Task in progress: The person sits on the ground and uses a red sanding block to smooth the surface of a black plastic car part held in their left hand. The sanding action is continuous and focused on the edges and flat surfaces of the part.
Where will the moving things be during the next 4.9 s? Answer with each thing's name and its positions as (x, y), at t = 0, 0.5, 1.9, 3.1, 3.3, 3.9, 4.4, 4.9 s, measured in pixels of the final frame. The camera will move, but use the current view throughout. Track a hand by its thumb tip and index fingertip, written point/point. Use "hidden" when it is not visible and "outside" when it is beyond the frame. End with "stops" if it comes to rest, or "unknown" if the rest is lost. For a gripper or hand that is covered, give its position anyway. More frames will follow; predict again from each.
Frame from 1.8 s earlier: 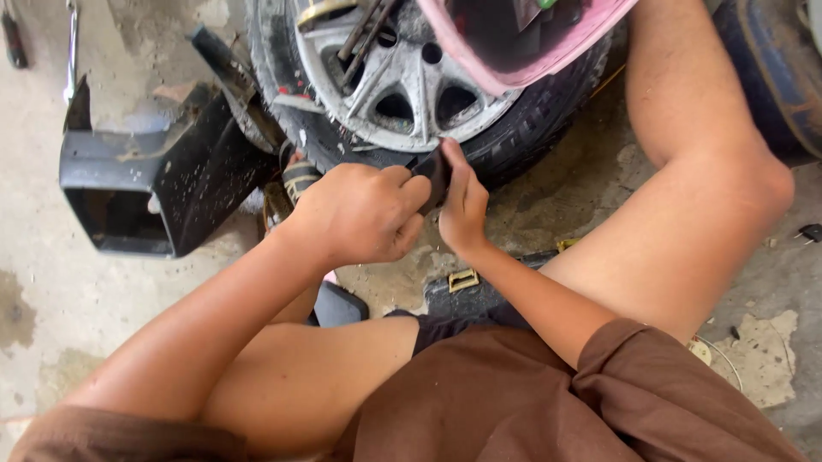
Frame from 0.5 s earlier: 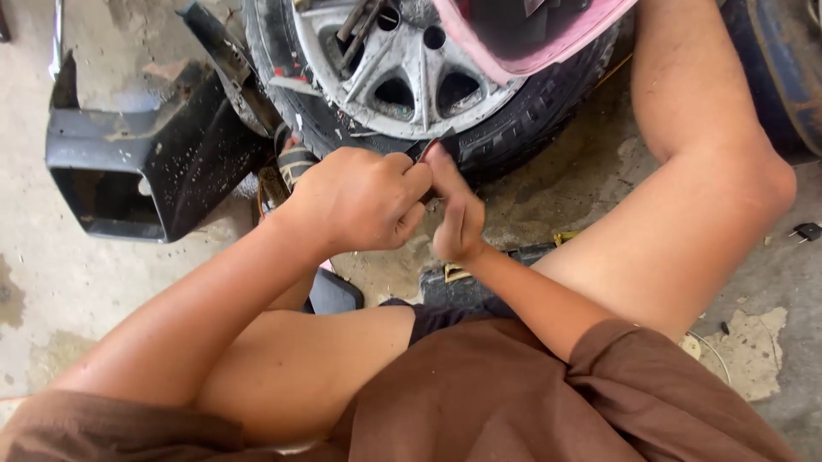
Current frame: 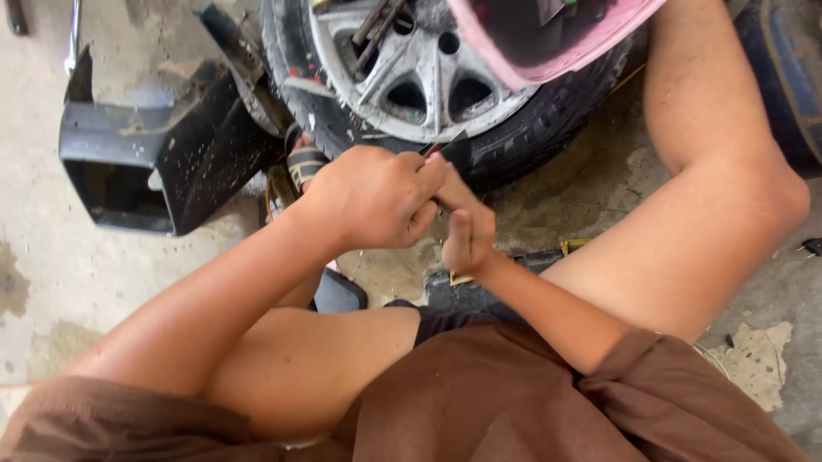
black plastic car trim part: (439, 154) (436, 157) (439, 152) (430, 165) (434, 168) (435, 167) (433, 172) (427, 175)
red sandpaper piece: (433, 151) (427, 153) (437, 148) (442, 138) stops
left hand: (426, 195)/(421, 186) (426, 201)/(424, 189) (435, 201)/(433, 172) (422, 197)/(416, 188) (412, 194)/(408, 190) (419, 196)/(411, 189) (404, 202)/(401, 199) (395, 204)/(393, 206)
right hand: (460, 208)/(424, 169) (458, 199)/(426, 164) (468, 192)/(433, 162) (460, 161)/(435, 140) (474, 151)/(454, 131) (460, 163)/(433, 142) (464, 145)/(438, 132) (461, 156)/(440, 139)

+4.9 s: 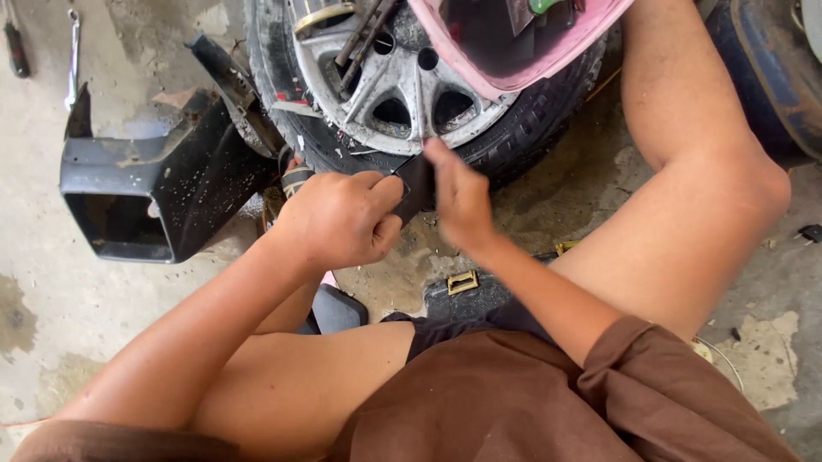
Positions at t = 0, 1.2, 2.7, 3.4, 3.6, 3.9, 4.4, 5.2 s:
black plastic car trim part: (410, 184) (389, 183) (392, 181) (394, 186) (392, 192) (396, 191) (399, 191) (401, 184)
red sandpaper piece: (430, 149) (469, 163) (468, 159) (430, 166) (412, 180) (418, 168) (416, 166) (423, 159)
left hand: (381, 214)/(379, 216) (365, 227)/(335, 205) (374, 225)/(344, 202) (381, 226)/(355, 203) (383, 228)/(361, 205) (393, 225)/(367, 205) (399, 219)/(370, 201) (396, 214)/(369, 194)
right hand: (443, 163)/(423, 148) (465, 145)/(476, 145) (471, 138)/(477, 139) (433, 183)/(419, 168) (426, 200)/(403, 187) (432, 185)/(410, 175) (429, 183)/(407, 169) (436, 177)/(415, 161)

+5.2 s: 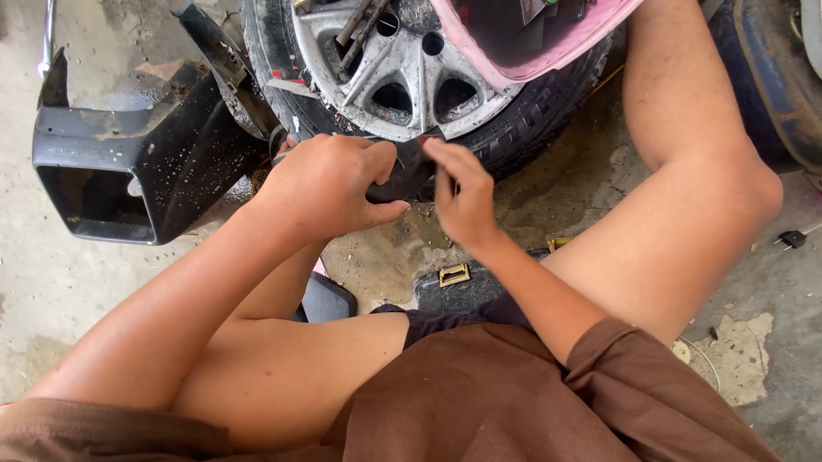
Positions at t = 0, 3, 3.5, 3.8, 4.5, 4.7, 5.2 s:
black plastic car trim part: (405, 171) hidden hidden hidden (382, 173) (389, 177) (390, 169)
red sandpaper piece: (426, 146) (398, 183) (416, 169) (407, 158) (398, 183) (406, 178) (401, 143)
right hand: (438, 165)/(419, 148) (403, 211)/(386, 146) (422, 174)/(398, 137) (408, 179)/(399, 122) (388, 240)/(385, 144) (412, 221)/(391, 132) (410, 195)/(391, 138)

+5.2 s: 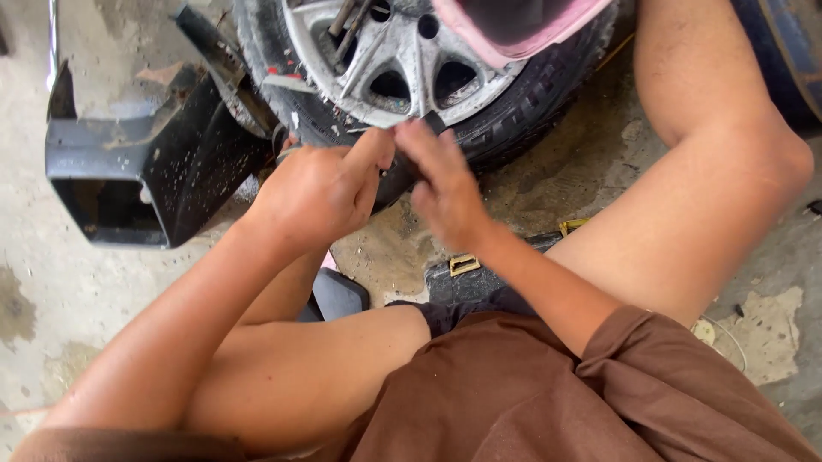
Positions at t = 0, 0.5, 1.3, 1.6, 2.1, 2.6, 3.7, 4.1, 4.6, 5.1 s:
red sandpaper piece: (406, 141) (424, 140) (430, 134) (427, 131) (419, 132) (393, 152) (407, 156) (412, 137) (409, 143) (418, 131)
left hand: (370, 166)/(376, 163) (371, 165)/(374, 162) (374, 160)/(378, 154) (365, 166)/(367, 162) (353, 172)/(357, 171) (356, 192)/(359, 195) (368, 179)/(369, 185) (370, 172)/(365, 168) (371, 172)/(368, 170) (375, 177)/(373, 177)
right hand: (417, 195)/(395, 136) (436, 185)/(413, 124) (423, 176)/(423, 118) (417, 177)/(418, 116) (392, 176)/(401, 116) (387, 199)/(389, 137) (406, 205)/(404, 149) (403, 181)/(405, 123) (409, 207)/(409, 138) (449, 178)/(414, 132)

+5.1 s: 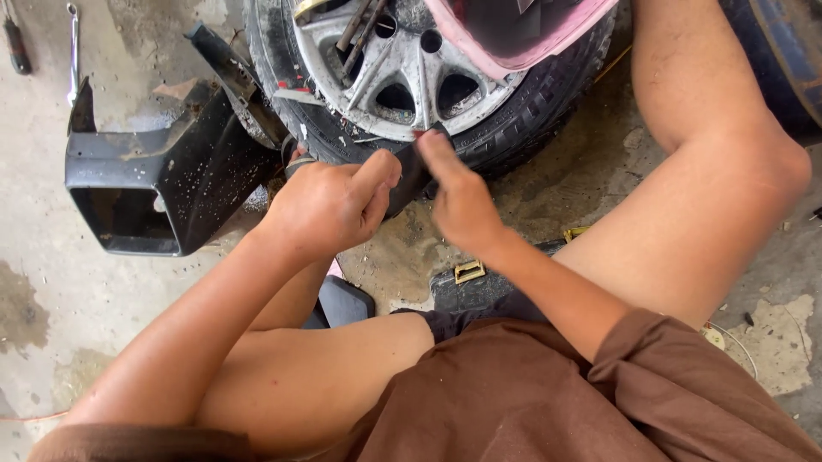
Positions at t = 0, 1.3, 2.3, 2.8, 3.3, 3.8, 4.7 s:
black plastic car trim part: (407, 171) (372, 184) (402, 154) (422, 158) (435, 150) (430, 165) (444, 169)
red sandpaper piece: (423, 141) (486, 13) (439, 133) (436, 118) (441, 132) (430, 130) (440, 160)
left hand: (381, 185)/(379, 184) (364, 232)/(372, 176) (374, 217)/(384, 166) (388, 205)/(401, 184) (410, 210)/(412, 189) (416, 215)/(418, 194) (423, 226)/(411, 207)
right hand: (453, 186)/(418, 142) (505, 20)/(491, 30) (465, 159)/(434, 129) (446, 154)/(414, 130) (439, 166)/(426, 144) (426, 159)/(415, 144) (441, 186)/(427, 170)

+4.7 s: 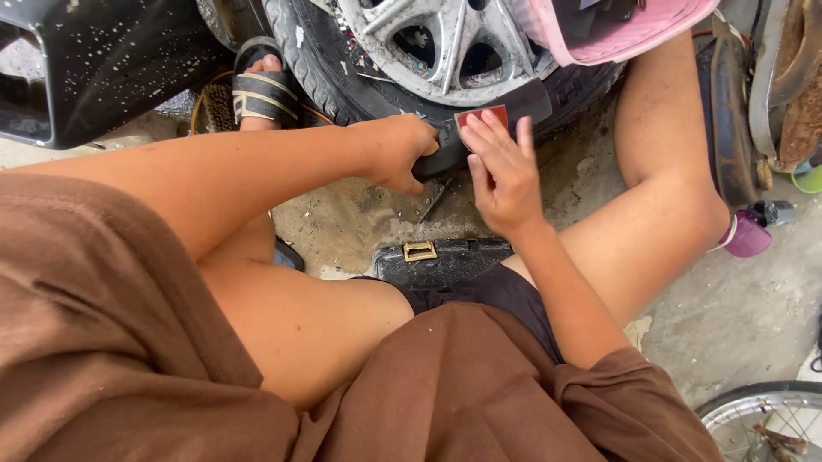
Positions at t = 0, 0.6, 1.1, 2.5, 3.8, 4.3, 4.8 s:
black plastic car trim part: (462, 139) (467, 139) (439, 142) (478, 122) (475, 123) (477, 124) (462, 126)
red sandpaper piece: (480, 126) (456, 132) (460, 119) (472, 134) (467, 135) (468, 133) (471, 126)
left hand: (422, 194)/(412, 169) (412, 198)/(413, 174) (402, 189)/(420, 135) (446, 137)/(407, 135) (437, 137)/(405, 124) (437, 138)/(404, 124) unknown
right hand: (472, 154)/(461, 132) (446, 165)/(435, 139) (439, 150)/(437, 113) (438, 240)/(436, 230) (403, 384)/(408, 374) (401, 381)/(374, 371) (406, 362)/(386, 353)

